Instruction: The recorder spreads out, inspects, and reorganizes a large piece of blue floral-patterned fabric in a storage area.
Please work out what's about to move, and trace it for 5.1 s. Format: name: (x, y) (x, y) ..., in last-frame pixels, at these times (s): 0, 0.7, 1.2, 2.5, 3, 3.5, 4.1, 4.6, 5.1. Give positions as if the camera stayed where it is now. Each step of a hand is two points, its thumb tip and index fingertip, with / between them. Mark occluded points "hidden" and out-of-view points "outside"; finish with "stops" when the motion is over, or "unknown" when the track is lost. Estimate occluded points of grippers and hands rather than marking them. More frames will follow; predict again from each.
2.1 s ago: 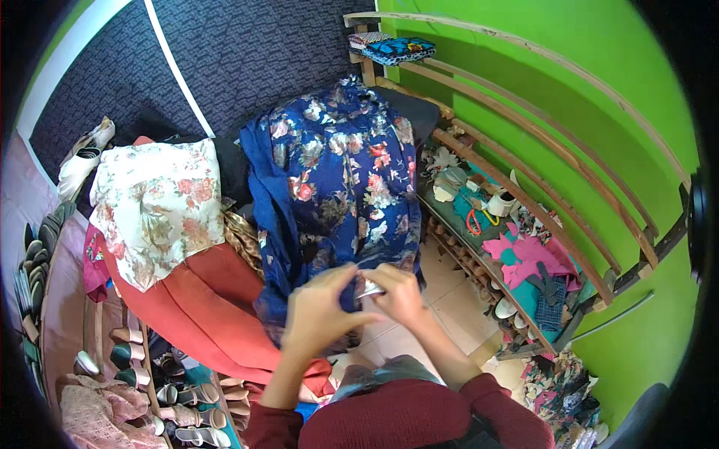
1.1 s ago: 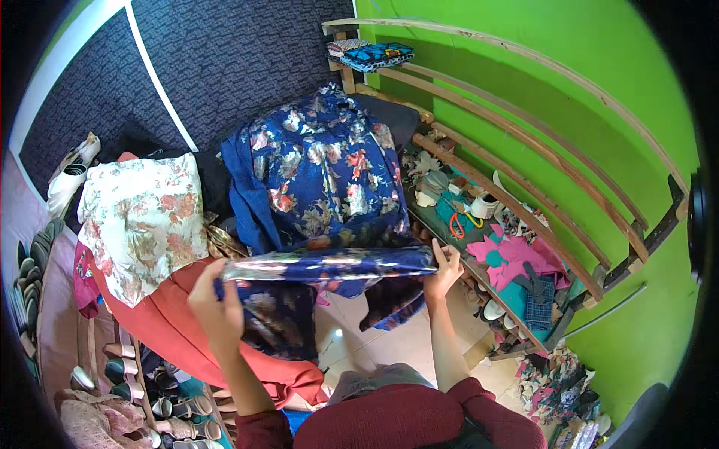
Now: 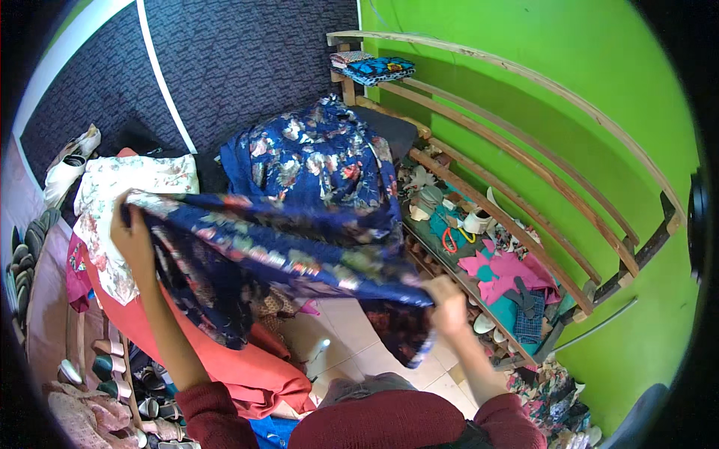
blue floral fabric: (303, 224) (291, 232) (308, 238) (353, 330) (393, 402) (478, 406) (492, 423) (456, 392) (478, 399)
left hand: (136, 203)/(131, 193) (82, 232)/(77, 220) (89, 278)/(79, 264) (366, 408)/(368, 409) outside outside outside/(528, 443) (509, 435)/(517, 431) (525, 445)/(533, 447)
right hand: (437, 302)/(424, 286) (425, 290)/(423, 276) (514, 269)/(519, 261) (560, 343)/(551, 350) (501, 448)/(500, 448) (559, 442)/(559, 440) (553, 448)/(547, 448) (573, 427)/(555, 431) (571, 430)/(556, 436)

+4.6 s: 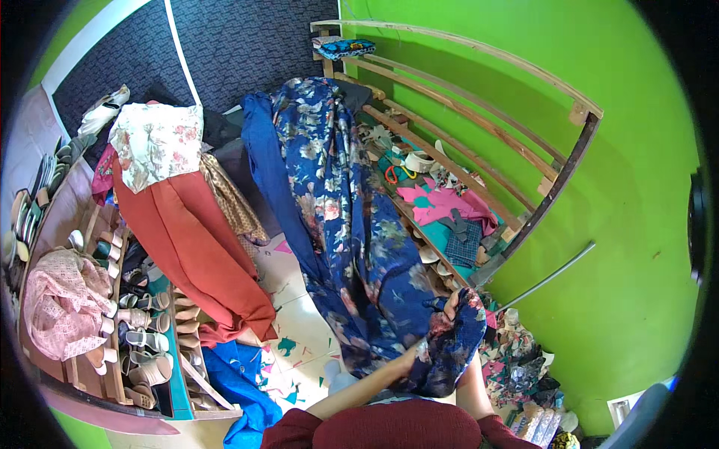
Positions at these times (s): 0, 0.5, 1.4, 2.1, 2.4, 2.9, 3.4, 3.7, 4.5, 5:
blue floral fabric: (354, 247) (373, 256) (367, 277) (362, 296) (357, 296) (316, 243) (324, 235) (359, 275) (363, 273) (354, 269)
left hand: (432, 344)/(442, 343) (452, 360)/(461, 365) (431, 350)/(434, 346) (159, 338)/(183, 327) (102, 341)/(120, 334) (282, 256)/(307, 265) (337, 252)/(343, 262) (392, 301)/(393, 303) (428, 347)/(440, 350) (364, 297)/(370, 294)
right hand: (476, 301)/(458, 307) (478, 308)/(462, 318) (479, 296)/(464, 303) (536, 267)/(531, 253) (571, 258)/(572, 241) (384, 279)/(364, 277) (433, 277)/(425, 296) (523, 302)/(520, 318) (404, 294)/(392, 297) (422, 353)/(415, 345)

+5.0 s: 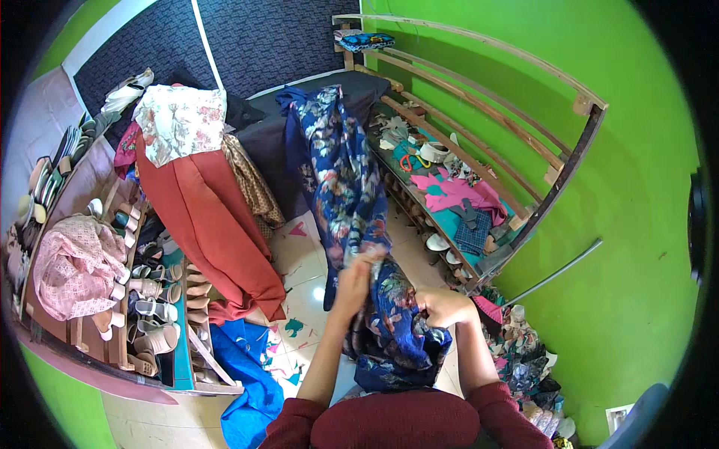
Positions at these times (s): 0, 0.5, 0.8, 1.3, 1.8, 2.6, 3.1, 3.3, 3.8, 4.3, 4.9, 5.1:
blue floral fabric: (359, 236) (376, 287) (368, 305) (330, 280) (332, 251) (319, 235) (308, 215) (303, 211) (287, 222) (273, 224) (278, 220) (275, 227)
left hand: (368, 264)/(374, 263) (339, 256)/(351, 262) (240, 245)/(255, 242) (142, 261)/(155, 254) (295, 210)/(311, 222) (320, 151)/(325, 158) (262, 82)/(270, 83) (232, 83)/(236, 84) (200, 102)/(204, 102) (171, 133)/(174, 137) (167, 152)/(170, 157) (163, 162)/(167, 165)
right hand: (422, 324)/(416, 315) (449, 259)/(440, 244) (504, 232)/(498, 220) (528, 225)/(519, 217) (418, 224)/(400, 245) (358, 221)/(358, 217) (367, 278)/(364, 261) (350, 275)/(347, 268) (377, 278)/(381, 276) (412, 267)/(412, 261) (427, 261)/(427, 254) (421, 258)/(433, 249)

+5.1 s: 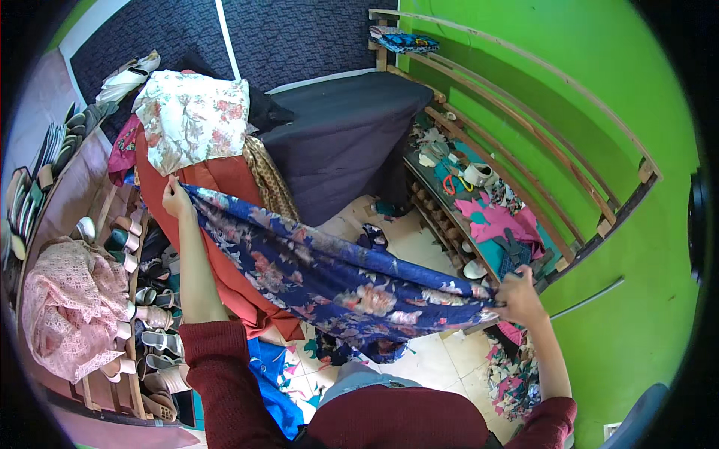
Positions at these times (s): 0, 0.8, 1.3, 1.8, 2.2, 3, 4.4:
blue floral fabric: (337, 281) (342, 267) (340, 255) (376, 180) (362, 189) (333, 109) (325, 107)
left hand: (169, 174)/(174, 178) (172, 177)/(181, 183) (204, 146)/(204, 157) (237, 182)/(227, 180) (246, 152)/(255, 150) (243, 82)/(250, 78) (272, 96)/(253, 88)
right hand: (492, 312)/(504, 303) (517, 256)/(526, 254) (478, 230)/(480, 224) (480, 107)/(473, 101) (439, 144)/(429, 139) (393, 73)/(392, 62) (355, 71)/(356, 65)

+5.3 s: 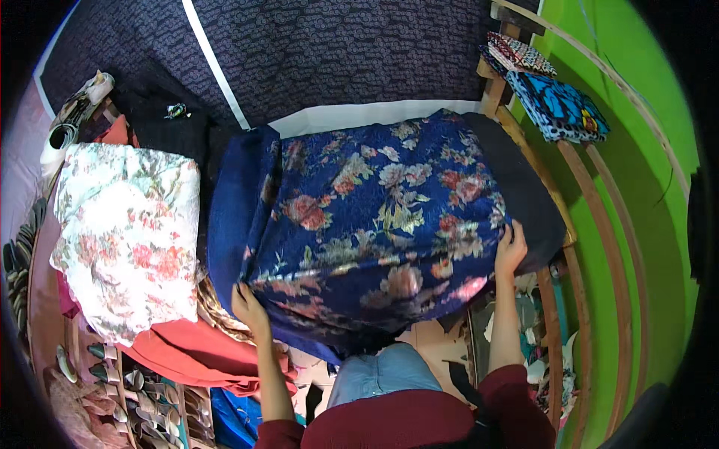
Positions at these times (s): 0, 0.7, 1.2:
blue floral fabric: (365, 230) (357, 243) (357, 245)
left hand: (233, 287)/(235, 287) (268, 313)/(229, 316) (256, 324)/(252, 318)
right hand: (508, 222)/(512, 217) (467, 288)/(479, 273) (451, 307)/(459, 299)

